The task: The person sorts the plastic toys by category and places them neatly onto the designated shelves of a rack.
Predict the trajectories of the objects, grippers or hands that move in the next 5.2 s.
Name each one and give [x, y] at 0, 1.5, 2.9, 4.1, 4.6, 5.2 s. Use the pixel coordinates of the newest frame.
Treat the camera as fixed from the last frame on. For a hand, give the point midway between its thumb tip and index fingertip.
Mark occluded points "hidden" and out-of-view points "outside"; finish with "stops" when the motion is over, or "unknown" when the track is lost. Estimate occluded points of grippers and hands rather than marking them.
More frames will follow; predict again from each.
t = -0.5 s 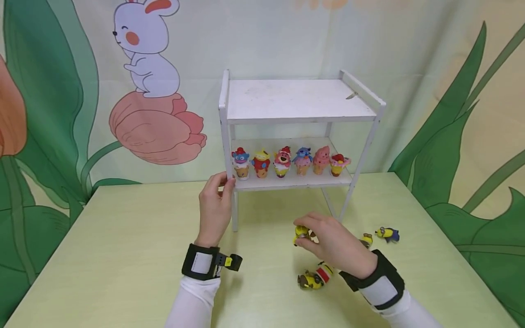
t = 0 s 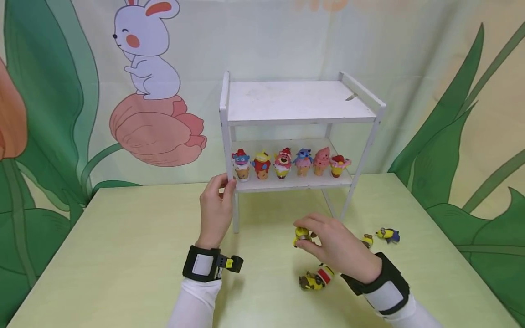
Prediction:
yellow minion toy with guitar: [303, 236] [285, 182] [241, 93] stops
right hand: [285, 227] [270, 186] [231, 96] [232, 98] [230, 97] [228, 79]

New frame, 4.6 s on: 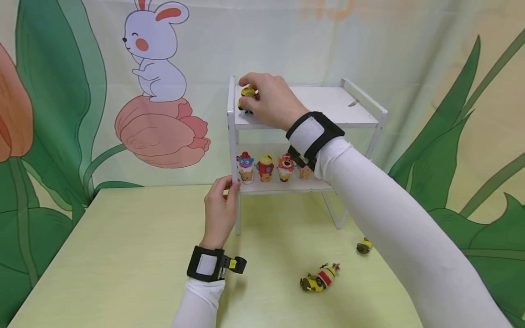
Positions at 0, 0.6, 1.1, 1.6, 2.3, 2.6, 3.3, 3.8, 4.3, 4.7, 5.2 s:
right hand: [237, 101] [236, 83] [247, 89] [277, 134] [344, 167] [336, 188] [345, 215] [342, 227] [341, 230] [341, 232] [344, 227]

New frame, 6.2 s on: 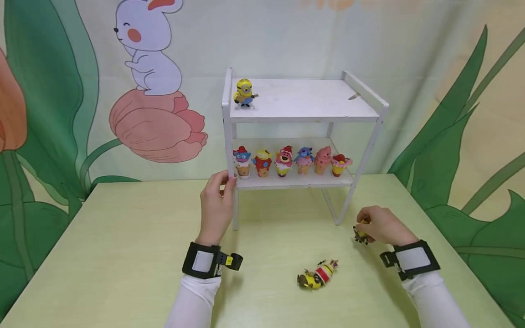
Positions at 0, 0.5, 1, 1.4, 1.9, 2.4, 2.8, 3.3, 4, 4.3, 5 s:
yellow minion toy in brown caveman outfit: [362, 232] [362, 229] [356, 224] [354, 222] [352, 219] [354, 213] [351, 177] [320, 109] [272, 84] [270, 82] [267, 91]
right hand: [340, 219] [338, 214] [334, 212] [332, 211] [332, 209] [334, 203] [330, 175] [301, 115] [260, 90] [258, 84] [256, 91]

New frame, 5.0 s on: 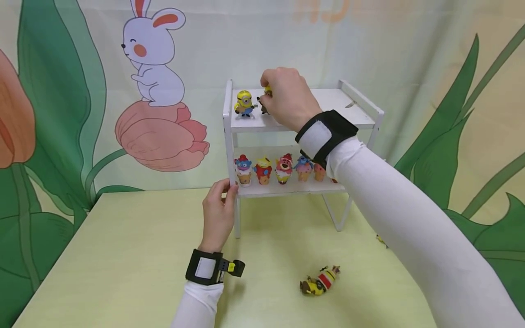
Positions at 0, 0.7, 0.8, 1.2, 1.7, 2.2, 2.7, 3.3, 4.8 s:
right hand: [256, 100] [254, 103] [254, 102] [254, 96] [267, 84] [320, 116] [340, 151] [364, 182] [363, 227]

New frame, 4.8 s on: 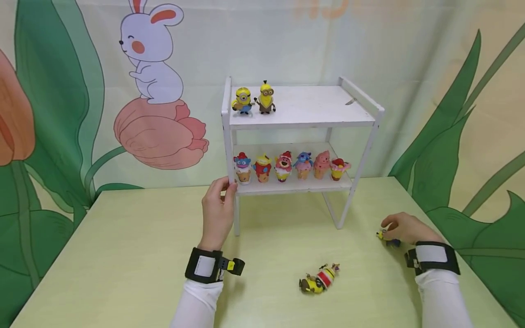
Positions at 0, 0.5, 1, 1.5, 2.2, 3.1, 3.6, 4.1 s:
yellow minion toy in purple cape: [387, 237] [385, 235] [388, 230] [387, 219] [384, 202] [371, 198] [358, 187] [333, 118]
right hand: [363, 225] [363, 228] [362, 223] [360, 210] [358, 195] [351, 193] [337, 180] [315, 118]

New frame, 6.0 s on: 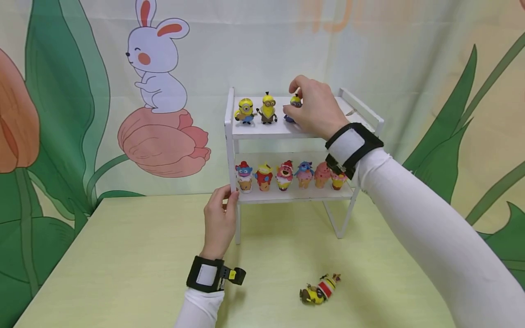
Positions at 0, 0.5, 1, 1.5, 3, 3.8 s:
right hand: [279, 108] [278, 109] [281, 104] [290, 108] [309, 222] [309, 246]

